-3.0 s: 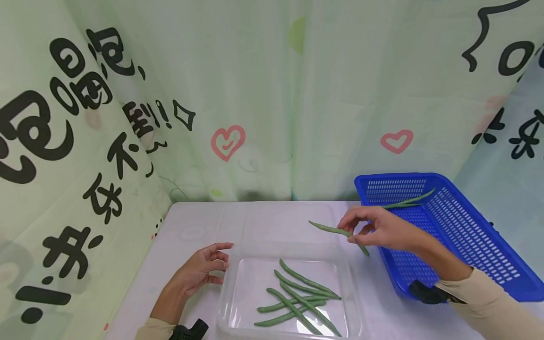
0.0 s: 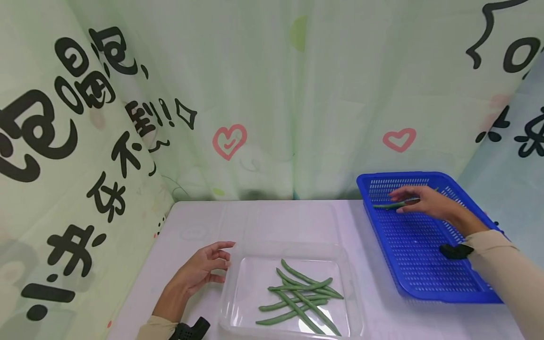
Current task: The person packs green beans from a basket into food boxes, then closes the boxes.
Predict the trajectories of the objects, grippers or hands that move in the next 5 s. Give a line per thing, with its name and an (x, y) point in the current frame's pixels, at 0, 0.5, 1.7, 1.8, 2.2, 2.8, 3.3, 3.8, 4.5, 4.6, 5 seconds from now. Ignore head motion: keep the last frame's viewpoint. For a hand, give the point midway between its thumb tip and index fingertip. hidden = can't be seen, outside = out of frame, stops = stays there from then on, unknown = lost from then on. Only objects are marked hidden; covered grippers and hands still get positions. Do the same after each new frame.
green bean: (398, 205) (399, 207) (409, 208) (409, 206) (406, 202) (392, 207) (382, 216) (371, 224) (347, 245) (341, 251) (329, 262)
right hand: (398, 204) (404, 208) (411, 209) (411, 207) (408, 203) (394, 207) (384, 216) (373, 226) (352, 245) (346, 251) (334, 262)

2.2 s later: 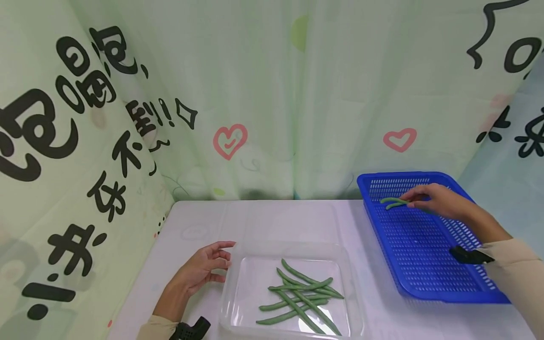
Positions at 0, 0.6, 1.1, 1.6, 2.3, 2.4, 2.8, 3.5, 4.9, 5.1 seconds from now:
green bean: (406, 202) (393, 207) (383, 216) (372, 224) (347, 244) (341, 251) (329, 262) (311, 307) stops
right hand: (408, 203) (395, 207) (384, 216) (373, 225) (352, 245) (347, 250) (335, 262) (333, 255) (390, 203) (396, 202)

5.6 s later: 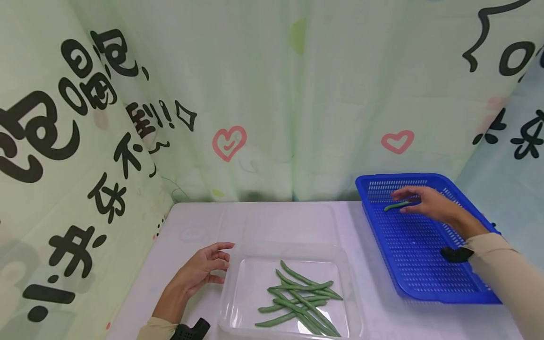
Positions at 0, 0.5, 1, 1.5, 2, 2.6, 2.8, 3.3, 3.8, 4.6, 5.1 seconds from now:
green bean: (410, 202) (410, 202) (410, 203) (411, 216) (407, 214) (400, 206) (401, 206) (398, 206) (390, 210) (372, 229) (360, 240)
right hand: (401, 203) (406, 204) (407, 206) (410, 213) (404, 212) (397, 203) (399, 203) (394, 203) (387, 207) (368, 223) (354, 236)

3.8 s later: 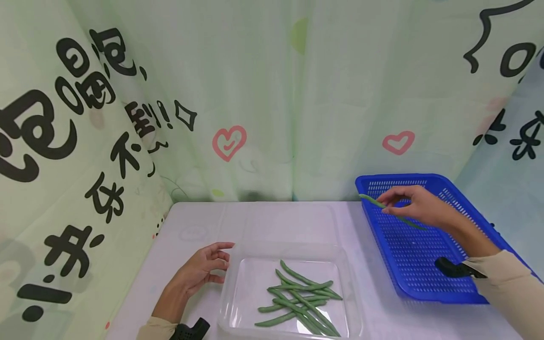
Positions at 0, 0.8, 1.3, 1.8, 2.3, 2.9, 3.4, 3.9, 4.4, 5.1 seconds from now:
green bean: (390, 211) (372, 230) (359, 241) (344, 257) (321, 274) (300, 279) stops
left hand: (239, 252) (239, 252) (239, 252) (239, 252) (239, 252) (239, 253) (240, 252) (238, 238) (239, 218) (236, 215)
right hand: (386, 207) (368, 224) (354, 237) (338, 252) (317, 272) (311, 262) (326, 228) (346, 216) (351, 219) (355, 217)

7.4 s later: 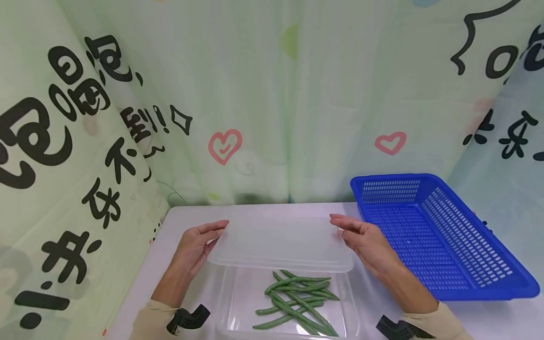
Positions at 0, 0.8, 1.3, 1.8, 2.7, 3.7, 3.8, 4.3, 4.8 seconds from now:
translucent plastic box lid: (280, 244) (287, 271) (287, 283) (285, 287) (285, 287) (283, 283) (282, 282) (278, 283) hidden
left hand: (232, 226) (236, 236) (237, 245) (237, 248) (237, 247) (256, 256) (259, 260) (274, 271) unknown
right hand: (339, 224) (343, 232) (342, 242) (342, 244) (338, 243) (322, 250) (319, 255) (304, 275) unknown

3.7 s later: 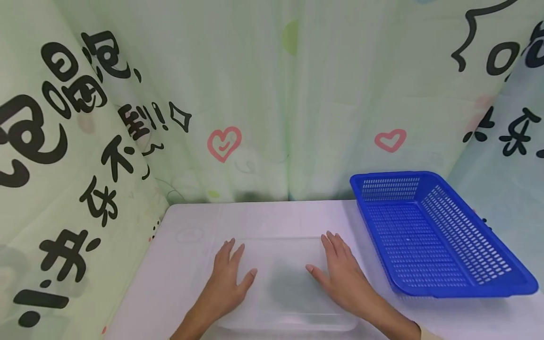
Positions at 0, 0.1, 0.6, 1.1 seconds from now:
left hand: (255, 254) (259, 258) (273, 268) unknown
right hand: (321, 248) (318, 253) (303, 272) unknown

